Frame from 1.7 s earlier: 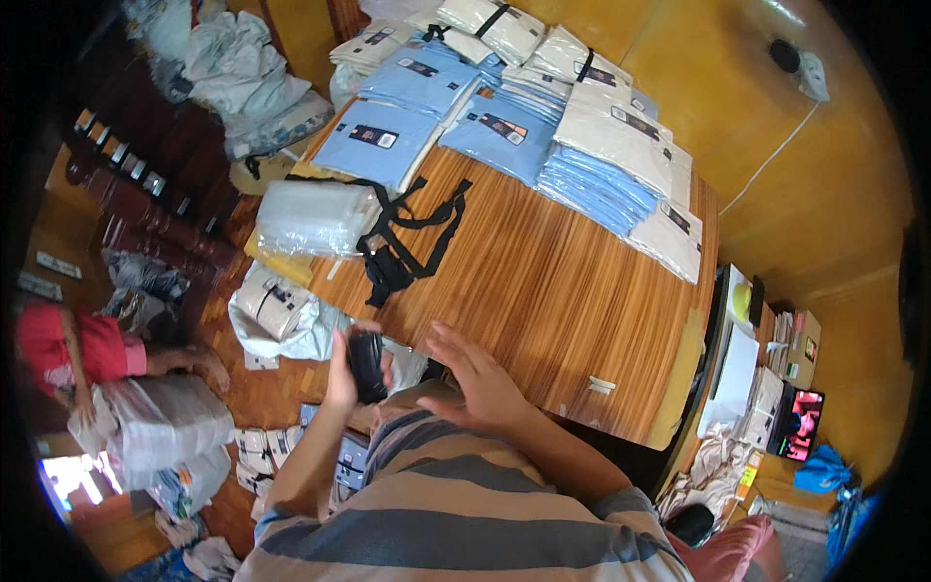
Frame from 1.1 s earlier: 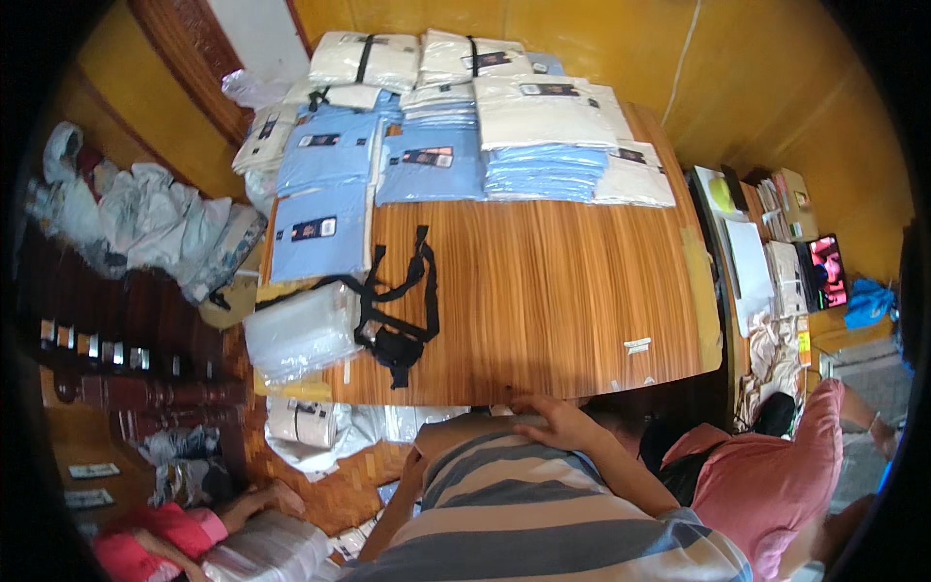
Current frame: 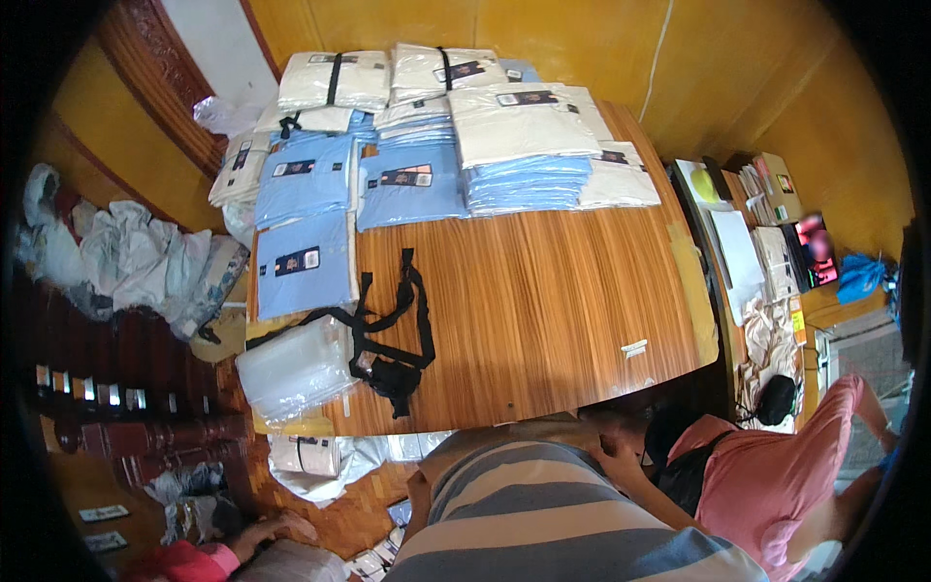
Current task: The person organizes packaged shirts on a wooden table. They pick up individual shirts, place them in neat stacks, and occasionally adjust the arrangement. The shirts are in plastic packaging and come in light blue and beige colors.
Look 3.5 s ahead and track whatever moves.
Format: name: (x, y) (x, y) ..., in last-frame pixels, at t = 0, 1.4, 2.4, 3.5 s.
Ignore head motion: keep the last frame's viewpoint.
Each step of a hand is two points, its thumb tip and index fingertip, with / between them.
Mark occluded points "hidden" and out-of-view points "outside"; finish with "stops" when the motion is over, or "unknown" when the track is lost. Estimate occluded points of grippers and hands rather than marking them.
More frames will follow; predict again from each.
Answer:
left hand: (438, 474)/(441, 470) (414, 485)/(414, 488) (445, 485)/(442, 488) (490, 327)/(461, 298)
right hand: (592, 448)/(594, 444) (594, 492)/(581, 491) (619, 376)/(608, 374) (481, 52)/(488, 65)

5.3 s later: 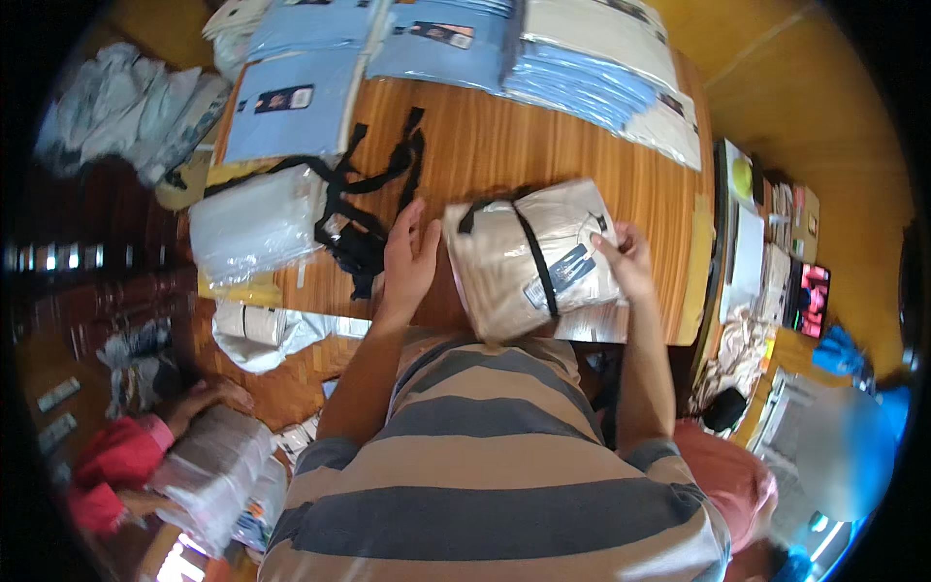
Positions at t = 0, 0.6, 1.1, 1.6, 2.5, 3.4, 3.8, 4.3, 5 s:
bundle of packaged beige shirts: (532, 259) (531, 249) (538, 242) (536, 243) (539, 242) (538, 241) (541, 241) (533, 240) (533, 241)
black fabric strap: (534, 253) (548, 248) (572, 262) (567, 264) (592, 277) (592, 274) (593, 267) (614, 224) hidden
left hand: (444, 230)/(427, 201) (505, 200)/(508, 158) (568, 269)/(587, 244) (556, 263)/(579, 242) (556, 260)/(580, 241) (568, 253)/(582, 237) (563, 247)/(562, 234) (555, 180)/(562, 191) (407, 155)/(399, 152)
right hand: (593, 237)/(602, 228) (596, 310)/(589, 306) (568, 263)/(566, 260) (559, 290)/(557, 287) (611, 326)/(609, 324) (610, 336)/(605, 342) (573, 289)/(586, 279) (547, 277)/(589, 253) (600, 247)/(637, 223)

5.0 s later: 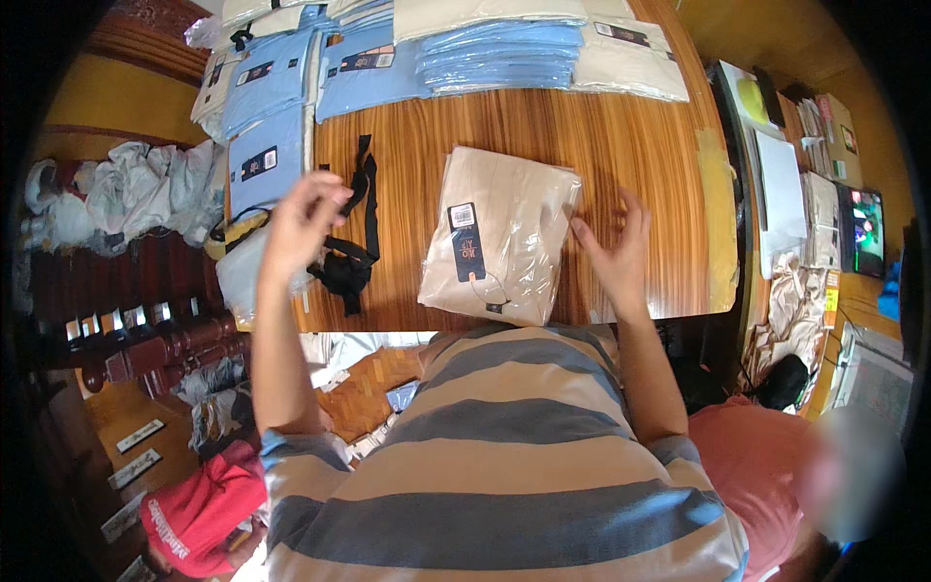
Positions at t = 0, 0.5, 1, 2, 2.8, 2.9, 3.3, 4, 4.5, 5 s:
bundle of packaged beige shirts: (499, 237) (497, 233) (509, 223) (518, 230) hidden hidden hidden hidden hidden hidden
packaged beige shirt: hidden hidden hidden (518, 227) (571, 193) (600, 196) (642, 199) (632, 191) (630, 193) (686, 96)
left hand: (338, 193)/(337, 190) (470, 308)/(464, 319) (467, 177)/(455, 167) (475, 271)/(442, 228) (464, 270)/(440, 238) (461, 273)/(440, 241) (457, 272)/(436, 238) (460, 265)/(439, 234) (461, 264)/(441, 235) (474, 269)/(444, 238)
right hand: (576, 228)/(617, 192) (523, 167)/(540, 157) (549, 282)/(554, 288) (546, 245)/(578, 236) (614, 208)/(629, 197) (639, 207)/(651, 199) (671, 211)/(682, 202) (670, 52)/(682, 71) (650, 159)/(657, 120) (735, 95)/(737, 81)

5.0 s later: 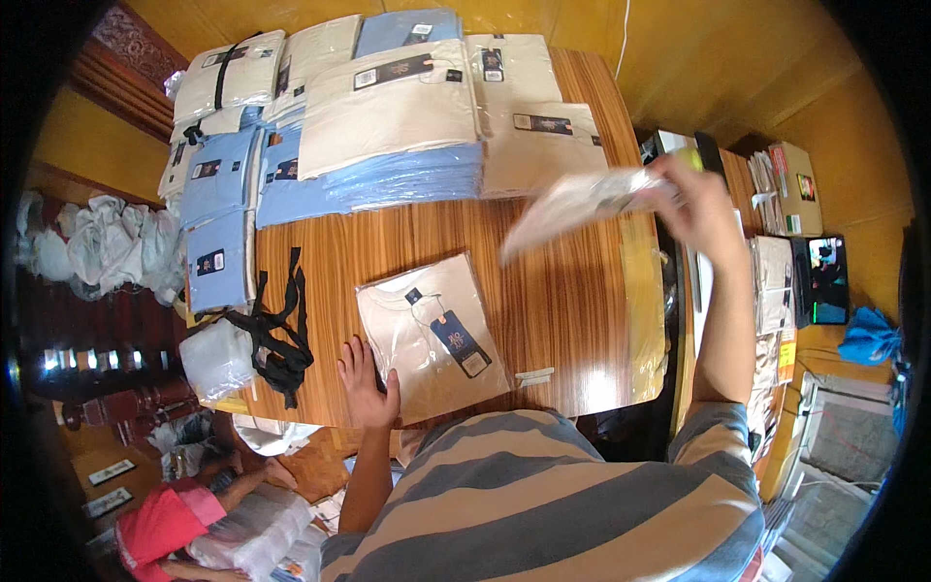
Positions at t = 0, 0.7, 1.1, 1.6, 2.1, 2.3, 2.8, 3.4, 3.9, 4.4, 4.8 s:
packaged beige shirt: (585, 207) (549, 146) (551, 150) (551, 150) (551, 150) (551, 150) (551, 150) hidden hidden hidden hidden
packaged beige shirt: (432, 338) (432, 338) (432, 337) (437, 340) (443, 329) (446, 327) (461, 314) (550, 141) stops
packaged beige shirt: hidden hidden hidden hidden hidden hidden hidden (461, 324) (458, 327) (453, 334) (417, 415)
left hand: (393, 373)/(365, 344) (395, 371)/(367, 340) (398, 369)/(373, 340) (412, 290)/(403, 259) (387, 308)/(378, 290) (392, 322)/(376, 307) (391, 321)/(383, 329) (404, 332)/(388, 334) (410, 337)/(396, 340) (406, 340)/(400, 316) (401, 387)/(439, 379)
right hand: (647, 193)/(650, 176) (599, 148)/(624, 135) (470, 339)/(493, 317) (486, 344)/(507, 335) (499, 364)/(519, 363) (491, 354)/(516, 349) (508, 328)/(528, 308) (595, 141)/(603, 136) (552, 293)/(556, 297) (512, 356)/(521, 349) (454, 427)/(465, 408)

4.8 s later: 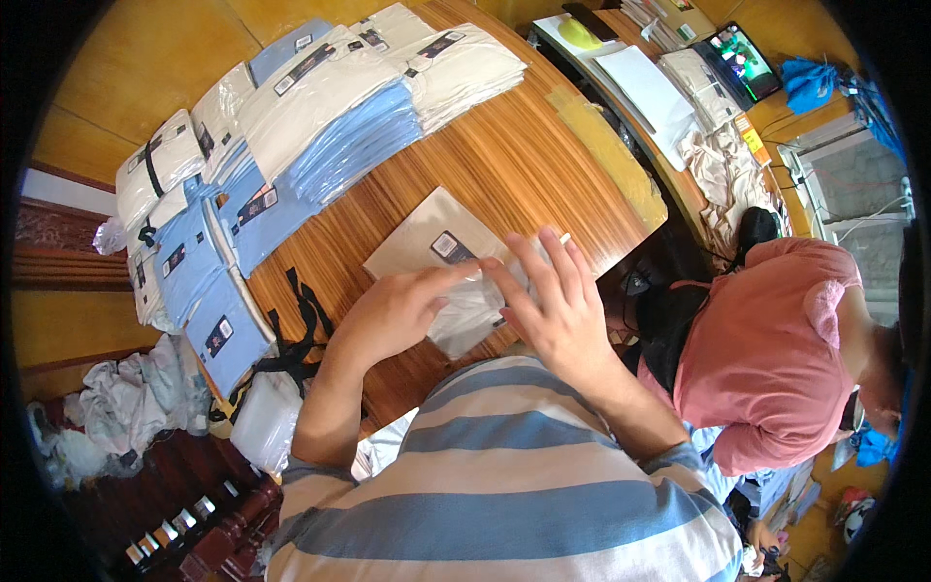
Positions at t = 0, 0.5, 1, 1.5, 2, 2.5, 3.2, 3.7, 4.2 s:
packaged beige shirt: (477, 295) (533, 74) (443, 73) (451, 70) (451, 70) (451, 70) hidden hidden hidden
packaged beige shirt: (436, 256) (446, 269) (445, 279) (445, 277) (460, 263) (478, 245) (441, 57) stops
left hand: (448, 300)/(476, 263) (408, 305)/(374, 290) (421, 317)/(403, 322) (421, 313)/(412, 317) (470, 339)/(457, 338) (450, 286)/(440, 278) (436, 249)/(410, 230) (439, 241)/(413, 227) (442, 240)/(423, 227)
right hand: (516, 300)/(514, 266) (607, 72)/(615, 51) (473, 48)/(478, 44) (506, 151)/(508, 146) (518, 224)/(540, 189) (524, 227)/(526, 229) (479, 59)/(494, 51) (483, 58)/(495, 32) (476, 242)/(465, 204)

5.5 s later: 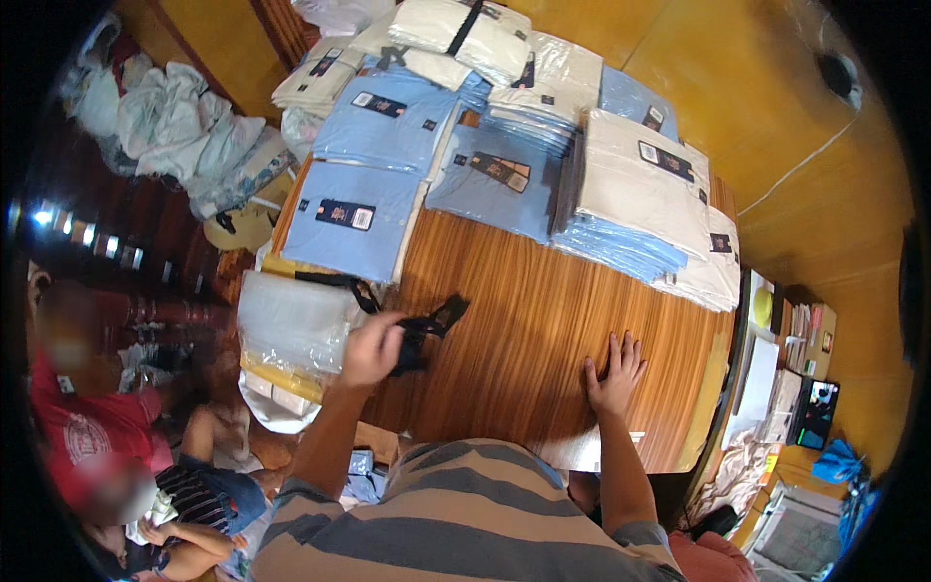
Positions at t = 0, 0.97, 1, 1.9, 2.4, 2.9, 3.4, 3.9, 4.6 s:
pile of black fabric straps: (409, 335) (385, 318) stops
strapped bundle of packaged beige shirts: (463, 33) (456, 26) (456, 25) (372, 263) (548, 360) (537, 369) (523, 347) stops
left hand: (396, 328)/(398, 316) (471, 26)/(459, 42) (473, 21)/(459, 37) (296, 281)/(328, 248) (521, 418)/(522, 381) (448, 364)/(441, 346) (447, 326)/(450, 314) (458, 330)/(458, 326) (473, 371)/(471, 346)

